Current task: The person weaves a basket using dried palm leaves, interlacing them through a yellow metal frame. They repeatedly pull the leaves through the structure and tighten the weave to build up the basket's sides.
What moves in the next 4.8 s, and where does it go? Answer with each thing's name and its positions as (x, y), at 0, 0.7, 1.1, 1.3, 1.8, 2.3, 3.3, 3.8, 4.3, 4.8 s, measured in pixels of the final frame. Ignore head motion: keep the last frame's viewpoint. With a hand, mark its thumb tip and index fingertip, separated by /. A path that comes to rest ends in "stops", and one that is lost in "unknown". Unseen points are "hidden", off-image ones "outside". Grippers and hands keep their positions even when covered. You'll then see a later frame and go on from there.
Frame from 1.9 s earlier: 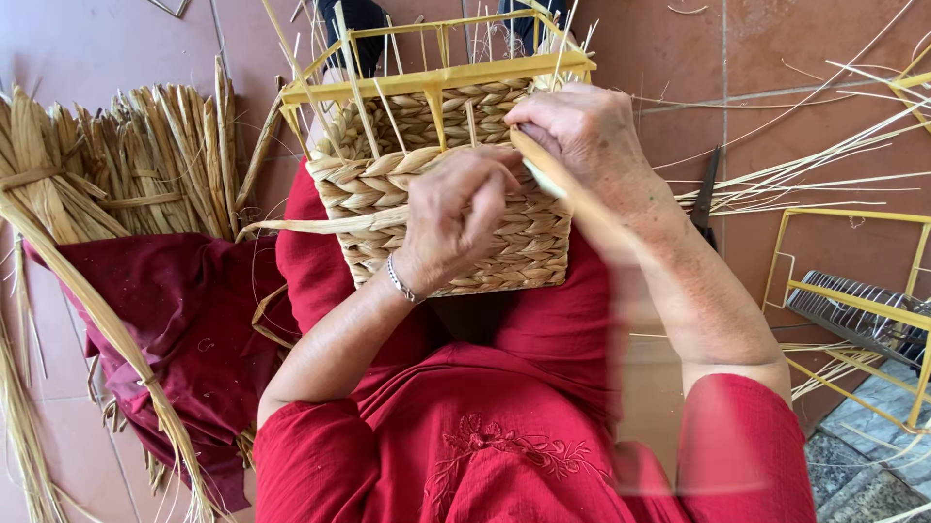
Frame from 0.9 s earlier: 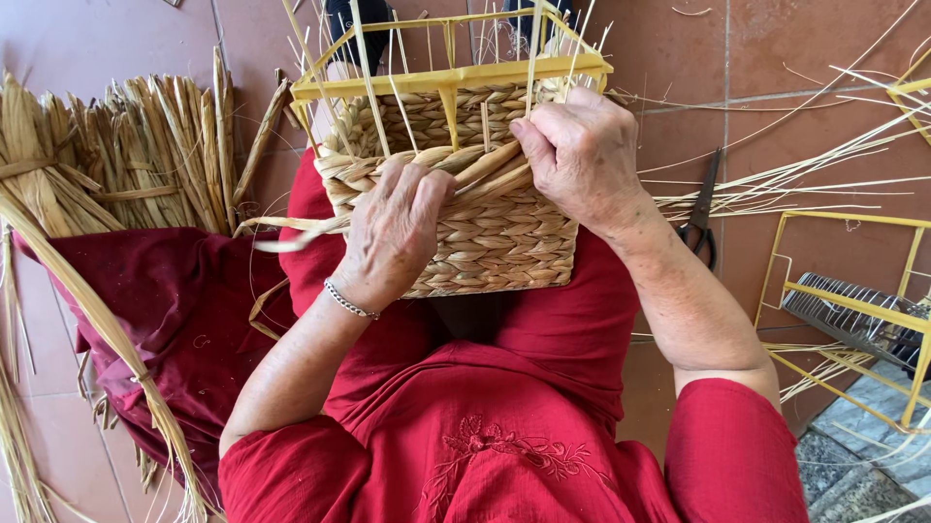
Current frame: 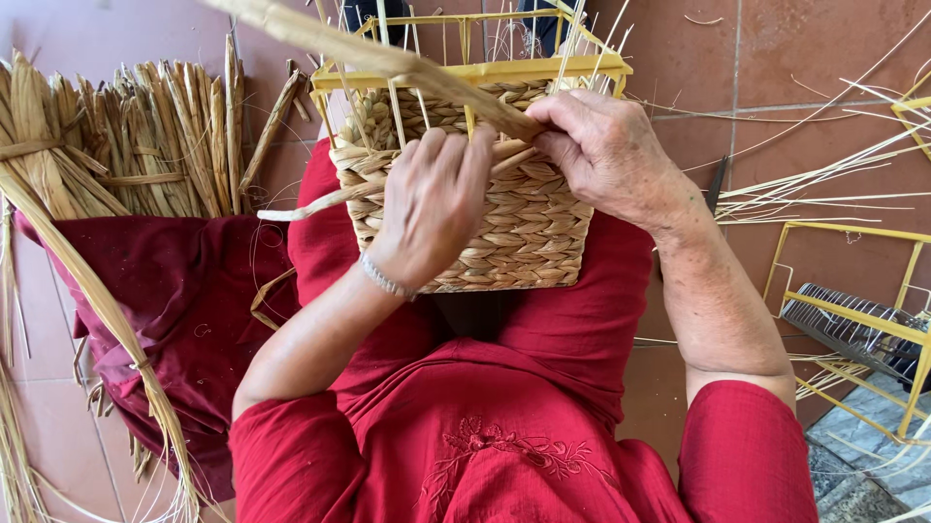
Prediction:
dried palm leaf strand: (364, 55) (316, 151) (334, 232) (309, 195) (301, 183) (276, 252) (320, 251) (307, 260) (325, 265) (311, 274)
short dried palm leaf strand: (342, 196) (468, 185) (462, 194) (469, 181) (478, 110) (489, 28) (563, 81) (551, 90) (537, 98) (435, 130)
left hand: (488, 158)/(493, 138) (445, 164)/(435, 118) (427, 193)/(422, 165) (455, 225)/(422, 174) (434, 155)/(441, 123) (478, 119)/(471, 108) (452, 146)/(439, 136) (445, 165)/(436, 127) (470, 149)/(468, 134) (395, 150)/(394, 143)
right hand: (535, 139)/(528, 118) (512, 146)/(509, 136) (511, 116)/(523, 124) (505, 116)/(516, 90) (473, 133)/(483, 118) (497, 104)/(503, 95) (487, 139)/(486, 116) (521, 147)/(515, 129) (504, 134)/(515, 136) (572, 162)/(630, 89)

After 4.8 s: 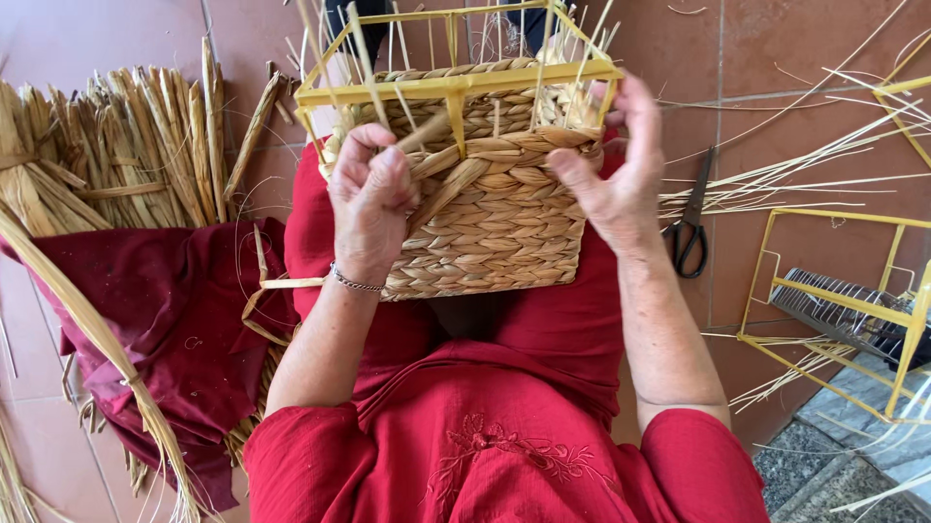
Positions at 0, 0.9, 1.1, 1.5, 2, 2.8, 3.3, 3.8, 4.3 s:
woven basket with yellow metal frame: (465, 167) (470, 156) (469, 157) (471, 157) (474, 158) (474, 156) (472, 152) (472, 154) (466, 144)
dried palm leaf strand: (305, 282) (380, 235) (395, 203) (196, 111) (238, 115) (254, 197) (271, 194) (289, 290) (375, 245)
short dried palm leaf strand: (425, 131) (338, 148) (340, 146) (285, 141) (336, 152) (406, 167) (349, 130) (340, 137) (385, 142)
left hand: (385, 153)/(384, 146) (371, 210)/(333, 183) (404, 208)/(400, 191) (419, 140)/(417, 104) (452, 198)/(452, 175) (362, 190)/(362, 172) (405, 140)/(398, 123) (432, 197)/(423, 189) (346, 145)/(341, 149)
right hand: (564, 159)/(619, 84) (465, 139)/(445, 118) (476, 152)/(446, 117) (471, 139)/(461, 124) (440, 131)/(437, 123) (449, 146)/(417, 126) (439, 139)/(431, 121) (422, 132)/(418, 125) (419, 120)/(427, 125)

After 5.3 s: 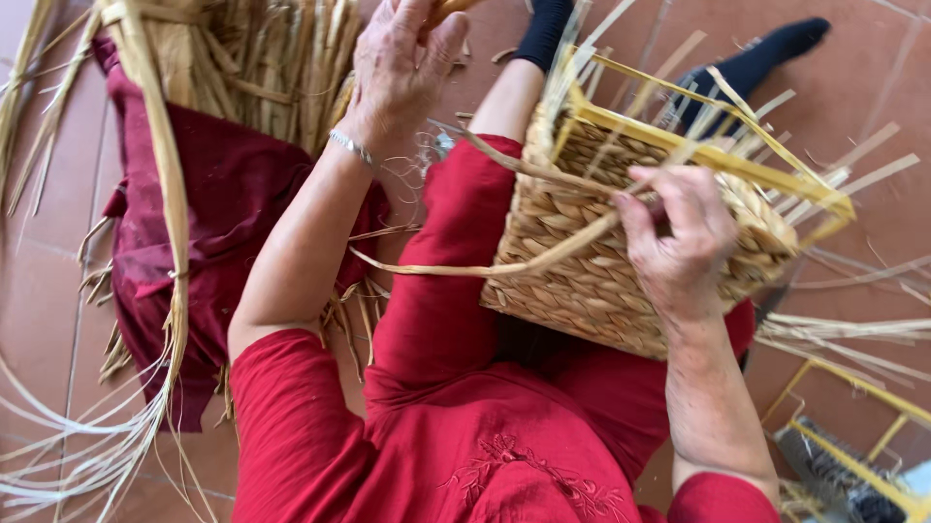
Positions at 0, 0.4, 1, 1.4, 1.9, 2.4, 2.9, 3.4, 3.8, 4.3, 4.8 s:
woven basket with yellow metal frame: (647, 211) (660, 240) (657, 240) (655, 239) (658, 238) (655, 237) (655, 236) (653, 236) (661, 234) (653, 223) (653, 224)
dried palm leaf strand: (509, 269) (549, 283) (592, 249) (555, 227) (372, 186) (374, 269) (458, 138) (434, 157) (366, 140) (372, 230) (481, 228)
golden dried palm leaf strand: (444, 12) (462, 172) (474, 163) (478, 176) (456, 171) (420, 205) (506, 235) (505, 225) (377, 107) (479, 27) (478, 62)
left hand: (462, 15)/outside (606, 211)/(619, 175) (610, 214)/(606, 197) (511, 226)/(521, 207) (599, 156)/(593, 147) (539, 227)/(566, 188) (511, 172)/(499, 169) (500, 241)/(490, 213) (523, 151)/(535, 141) (539, 157)/(552, 151) (552, 154)/(582, 128)
right hand: (617, 187)/(634, 170) (617, 233)/(633, 231) (619, 189)/(640, 186) (604, 196)/(593, 181) (613, 200)/(612, 185) (586, 178)/(584, 178) (582, 173)/(591, 182) (570, 177)/(565, 165) (560, 184)/(573, 173) (572, 158)/(580, 139) (513, 174)/(566, 162)

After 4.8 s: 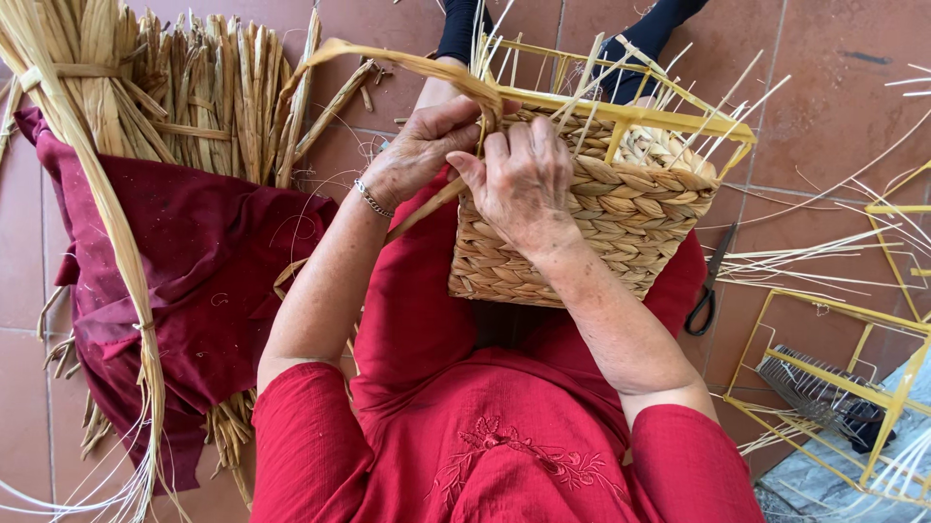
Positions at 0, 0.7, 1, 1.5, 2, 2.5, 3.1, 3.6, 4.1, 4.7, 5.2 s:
woven basket with yellow metal frame: (585, 177) (583, 177) (582, 175) (566, 182) (581, 198) (588, 193) (580, 174) stops
dried palm leaf strand: (425, 208) (414, 237) (439, 224) (439, 224) (439, 224) (439, 224) (419, 220) (419, 220) (428, 211) (438, 204) (454, 194)
golden dried palm leaf strand: (393, 57) (399, 244) (457, 303) (640, 117) (644, 159) (268, 148) (280, 155) (290, 135) (291, 129) (302, 168) (320, 180)
left hand: (481, 131)/(503, 103) (464, 137)/(470, 116) (462, 122)/(469, 113) (453, 130)/(453, 110) (401, 130)/(394, 129) (222, 133)/(288, 128) (483, 122)/(476, 115) (477, 106)/(475, 112) (487, 84)/(483, 82) (498, 120)/(494, 116) (488, 91)/(481, 94)
right hand: (447, 155)/(496, 137) (469, 125)/(478, 119) (517, 136)/(526, 123) (716, 120)/(674, 125) (871, 208)/(847, 205) (638, 179)/(633, 177) (499, 139)/(505, 127) (498, 145)/(503, 136) (505, 148)/(502, 139) stops

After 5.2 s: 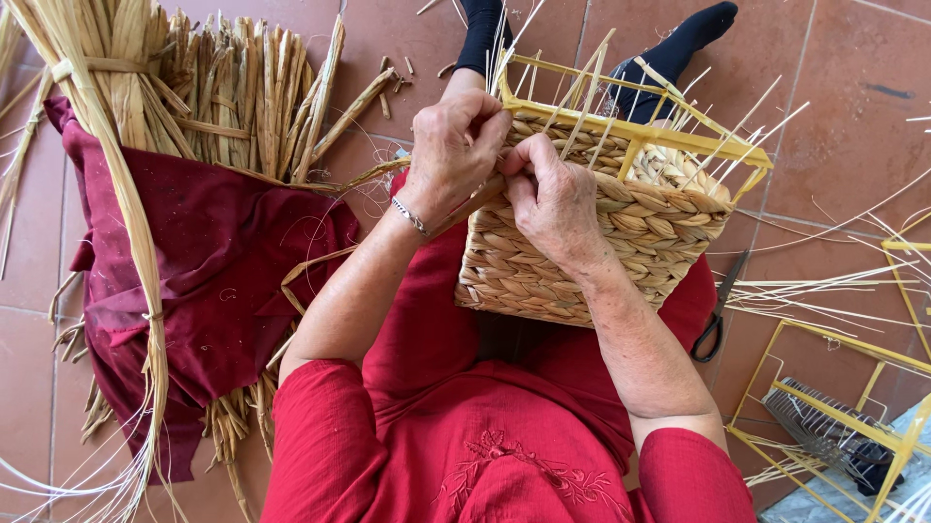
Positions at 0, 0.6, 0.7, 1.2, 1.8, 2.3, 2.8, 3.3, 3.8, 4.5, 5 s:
woven basket with yellow metal frame: (594, 192) (595, 196) (595, 194) (592, 192) (589, 191) (566, 188) (561, 216) (566, 221) (572, 226) (574, 193) (578, 176)
dried palm leaf strand: (465, 211) (431, 233) (428, 235) (457, 213) (412, 90) (696, 103) (539, 123) (484, 180) (514, 216) (529, 199) (515, 186)
golden dried palm leaf strand: (335, 187) (326, 188) (324, 187) (329, 176) (319, 180) (535, 188) (522, 252) (476, 266) (497, 276) (553, 254) (538, 261)
left hand: (505, 110)/(499, 112) (485, 147)/(478, 136) (474, 163)/(474, 145) (454, 184)/(440, 164) (428, 136)/(419, 100) (415, 156)/(413, 124) (463, 249)/(441, 244) (619, 221)/(631, 206) (621, 290)/(644, 269) (441, 132)/(443, 135) (330, 93)/(315, 63)
right hand: (516, 169)/(515, 163) (511, 164)/(517, 150) (510, 161)/(514, 148) (509, 158)/(512, 144) (497, 139)/(514, 132) (755, 170)/(809, 182) (690, 225)/(690, 209) (666, 233)/(678, 227) (654, 231)/(656, 231) (682, 200)/(693, 197) (707, 211)/(724, 210)

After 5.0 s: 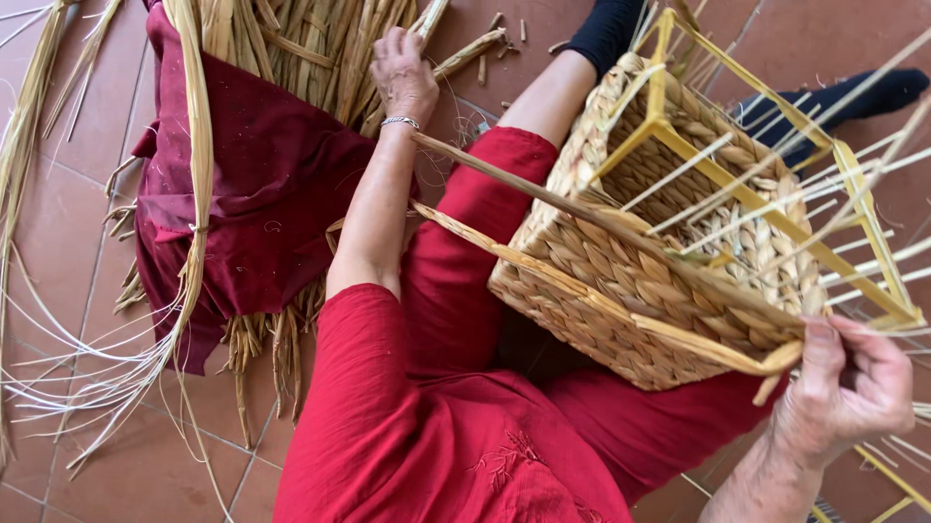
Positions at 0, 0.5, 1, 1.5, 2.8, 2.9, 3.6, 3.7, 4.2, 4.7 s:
woven basket with yellow metal frame: (676, 225) (682, 219) (674, 276) (678, 311) (664, 298) (654, 285) (664, 296) stops
dried palm leaf strand: (604, 221) (614, 222) (629, 253) (597, 258) (562, 216) (573, 206) (542, 343) (556, 333) (626, 332) (579, 324)
golden dried palm leaf strand: (596, 301) (591, 290) (597, 320) (568, 335) (579, 285) (570, 277) (508, 360) (526, 388) (575, 371) (558, 364)
pale-tipped dried palm leaf strand: (426, 26) (372, 8) (602, 246) (600, 289) (649, 239) (659, 214) (629, 274) (633, 246) (655, 297) (608, 268)
left hand: (430, 46)/(424, 7) (364, 5)/outside (555, 251)/(603, 247) (746, 354)/(757, 348) (689, 315)/(715, 302) (707, 284)/(709, 272) (670, 333)/(676, 331) (682, 382)/(685, 377) (620, 282)/(631, 285) (512, 251)/(539, 233)
right hand: (820, 324)/(840, 329) (822, 325)/(838, 328) (796, 339)/(812, 346) (756, 378)/(782, 390) (756, 338)/(771, 342) (763, 339)/(776, 339) (744, 320)/(774, 320) (736, 311)/(762, 320) (728, 309)/(734, 328) (729, 303)/(765, 313)

